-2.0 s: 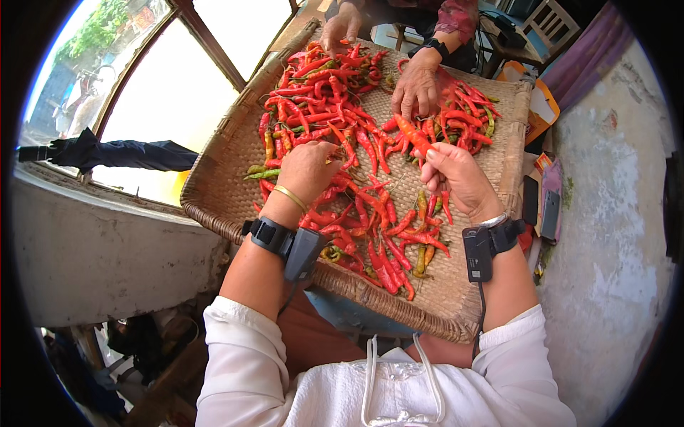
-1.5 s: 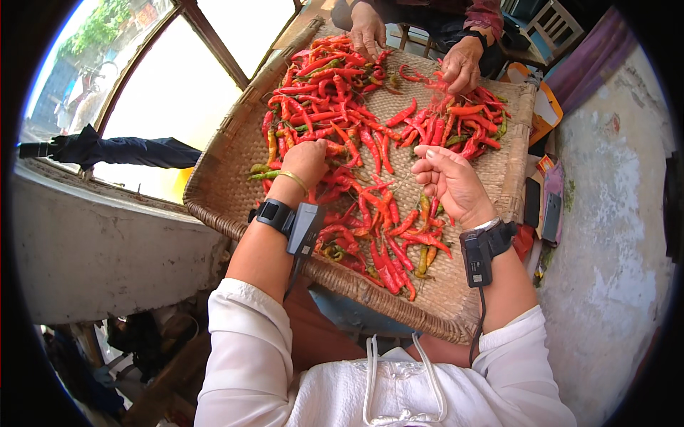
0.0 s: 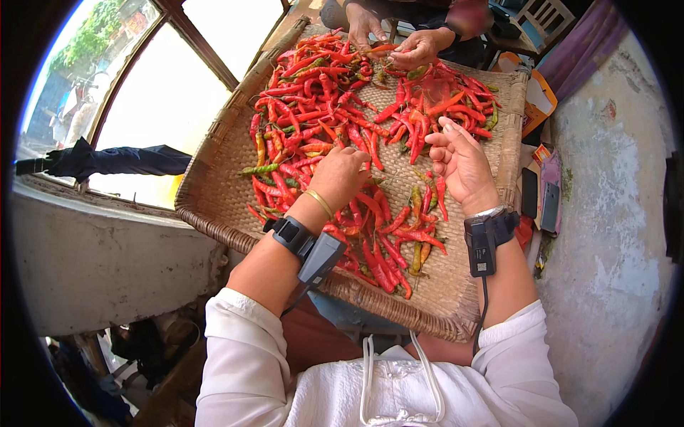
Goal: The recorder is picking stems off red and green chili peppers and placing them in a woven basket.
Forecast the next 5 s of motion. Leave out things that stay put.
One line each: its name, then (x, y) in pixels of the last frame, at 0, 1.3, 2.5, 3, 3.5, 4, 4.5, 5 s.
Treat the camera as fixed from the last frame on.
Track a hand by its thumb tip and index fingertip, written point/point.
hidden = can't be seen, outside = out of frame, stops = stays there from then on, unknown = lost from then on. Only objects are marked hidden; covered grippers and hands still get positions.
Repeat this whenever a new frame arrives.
red chili pepper: hidden hidden hidden (388, 186) (407, 134) hidden hidden hidden
left hand: (366, 173)/(365, 159) (381, 168)/(376, 168) (368, 213)/(369, 199) (379, 178)/(379, 176) (367, 162)/(365, 172) (379, 163)/(390, 165) (389, 170)/(388, 153) (357, 169)/(351, 145)
right hand: (445, 129)/(436, 126) (420, 147)/(412, 143) (401, 166)/(395, 163) (384, 194)/(381, 186) (423, 148)/(416, 154) (381, 189)/(377, 177) (380, 200)/(379, 199) (425, 146)/(416, 142)

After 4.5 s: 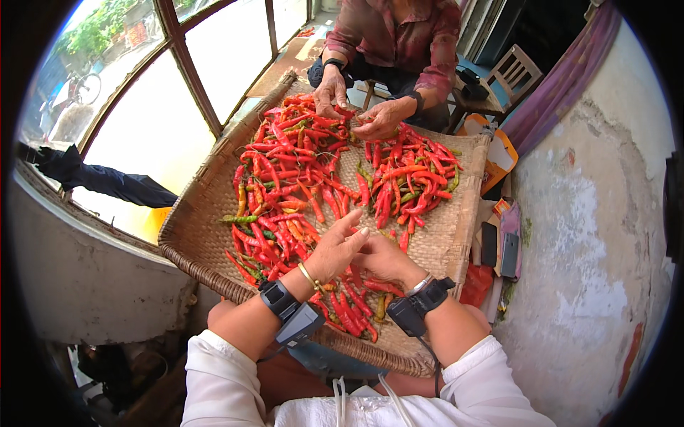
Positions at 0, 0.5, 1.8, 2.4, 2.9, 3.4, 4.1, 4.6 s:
left hand: (361, 229)/(360, 213) (331, 226)/(326, 204) (291, 215)/(289, 210) (307, 239)/(297, 214) (323, 272)/(327, 253) (320, 259)/(320, 230) (355, 282)/(357, 275) (349, 244)/(352, 235)
right hand: (351, 255)/(350, 254) (393, 208)/(385, 204) (362, 231)/(354, 228) (361, 237)/(354, 233) (361, 241)/(355, 238) (356, 247)/(353, 243) (355, 267)/(343, 251) (358, 271)/(350, 256)

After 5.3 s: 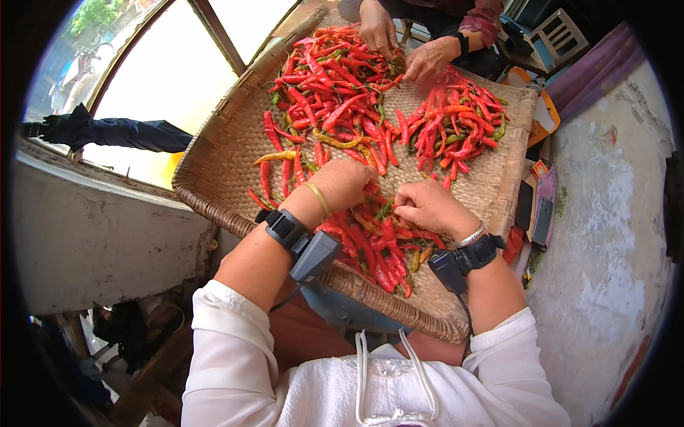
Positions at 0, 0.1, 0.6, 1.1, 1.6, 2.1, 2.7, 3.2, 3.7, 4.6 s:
green chili pepper: (385, 210) (394, 199) (402, 193) (402, 193) (402, 193) (402, 193) (402, 193) (402, 193) (402, 207) (406, 108)
thin orange-red chili pepper: hidden hidden (408, 171) (390, 144) hidden hidden hidden hidden hidden hidden
plump orange-red chili pepper: hidden (375, 187) (378, 186) (378, 151) (397, 152) hidden hidden hidden hidden hidden
left hand: (359, 195)/(365, 186) (365, 194)/(371, 181) (390, 205)/(389, 191) (385, 155)/(391, 143) (371, 144)/(366, 133) (372, 212)/(375, 196) (378, 211)/(376, 201) (387, 209)/(382, 210) (386, 210)/(382, 209) (379, 243)/(380, 226)
right hand: (400, 212)/(403, 206) (406, 195)/(411, 191) (424, 164)/(422, 165) (407, 172)/(401, 164) (424, 157)/(414, 164) (391, 206)/(397, 195) (426, 174)/(424, 174) (420, 168)/(417, 161) (415, 205)/(409, 197) (432, 152)/(427, 143)

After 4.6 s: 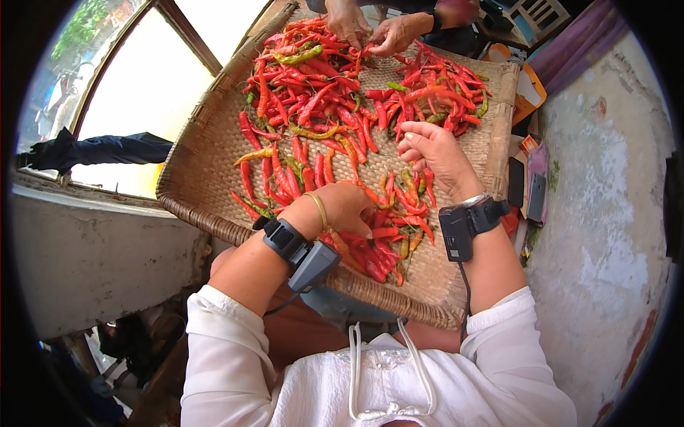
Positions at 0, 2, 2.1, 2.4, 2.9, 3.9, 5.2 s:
tapered red chili pepper: hidden (384, 233) (384, 233) (387, 221) (384, 178) hidden hidden
left hand: (365, 233)/(365, 216) (365, 234)/(373, 221) (367, 233)/(373, 220) (374, 211)/(372, 206) (367, 175)/(368, 175) (328, 128)/(313, 95) (307, 100)/(304, 74)
right hand: (409, 136)/(404, 127) (379, 203)/(390, 200) (381, 200)/(390, 198) (396, 158)/(398, 169) (394, 161)/(389, 155) (398, 143)/(392, 132) (376, 167)/(371, 158)

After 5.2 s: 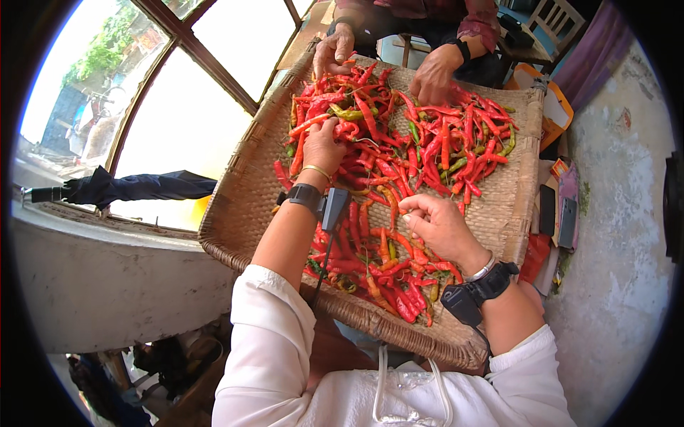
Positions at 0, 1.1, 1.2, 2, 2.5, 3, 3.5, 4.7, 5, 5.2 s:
handful of chili peppers: (340, 130) (359, 231) (360, 233) (378, 255) (378, 255) (378, 255) hidden hidden hidden hidden
long red chili pepper: hidden hidden hidden hidden (379, 187) (383, 153) (437, 199) hidden hidden hidden
yellow-green chili pepper: hidden hidden hidden hidden hidden hidden hidden (412, 197) (418, 193) (428, 183)
left hand: (340, 144)/(335, 118) (345, 269)/(368, 251) (350, 265)/(367, 245) (379, 208)/(375, 199) (381, 206)/(369, 209) (379, 184)/(368, 190) (416, 216)/(407, 211) (416, 214)/(413, 192) (419, 213)/(414, 190) (425, 218)/(424, 189)
right hand: (407, 218)/(403, 208) (411, 220)/(412, 208) (414, 222)/(417, 211) (425, 221)/(421, 202) (433, 221)/(437, 217) (456, 170)/(452, 157) (446, 183)/(438, 183) (420, 199)/(413, 195) (424, 193)/(419, 184) (423, 196)/(417, 196)

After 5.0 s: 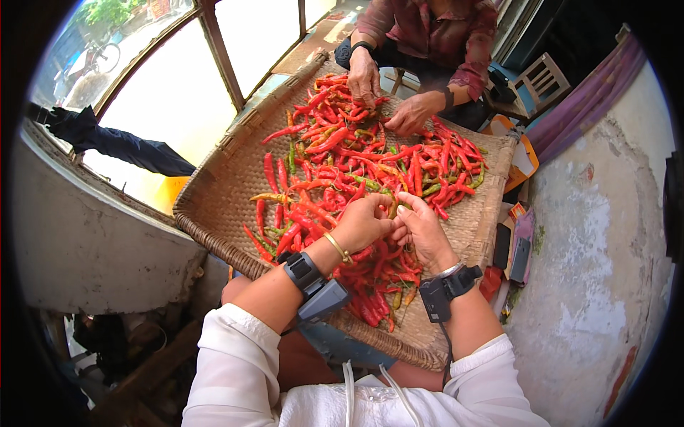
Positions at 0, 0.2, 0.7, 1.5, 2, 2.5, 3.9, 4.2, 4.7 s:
yellow-green chili pepper: (392, 207) (404, 199) (406, 210) hidden hidden hidden hidden hidden hidden
curved red chili pepper: hidden hidden hidden (387, 220) (384, 195) (381, 232) hidden hidden hidden
large red chili pepper: hidden hidden hidden hidden hidden hidden (389, 203) (394, 202) (393, 170)
left hand: (392, 224)/(389, 204) (398, 228)/(401, 202) (380, 225)/(377, 209) (386, 228)/(388, 217) (374, 198)/(369, 201) (375, 218)/(364, 225) (392, 208)/(394, 206) (390, 217)/(387, 216) (387, 200)/(387, 207)
right hand: (401, 206)/(395, 199) (401, 207)/(393, 208) (446, 179)/(434, 173) (390, 226)/(391, 236) (427, 191)/(420, 183) (388, 240)/(389, 249) (391, 214)/(391, 199) (392, 216)/(398, 192) (412, 207)/(415, 187)

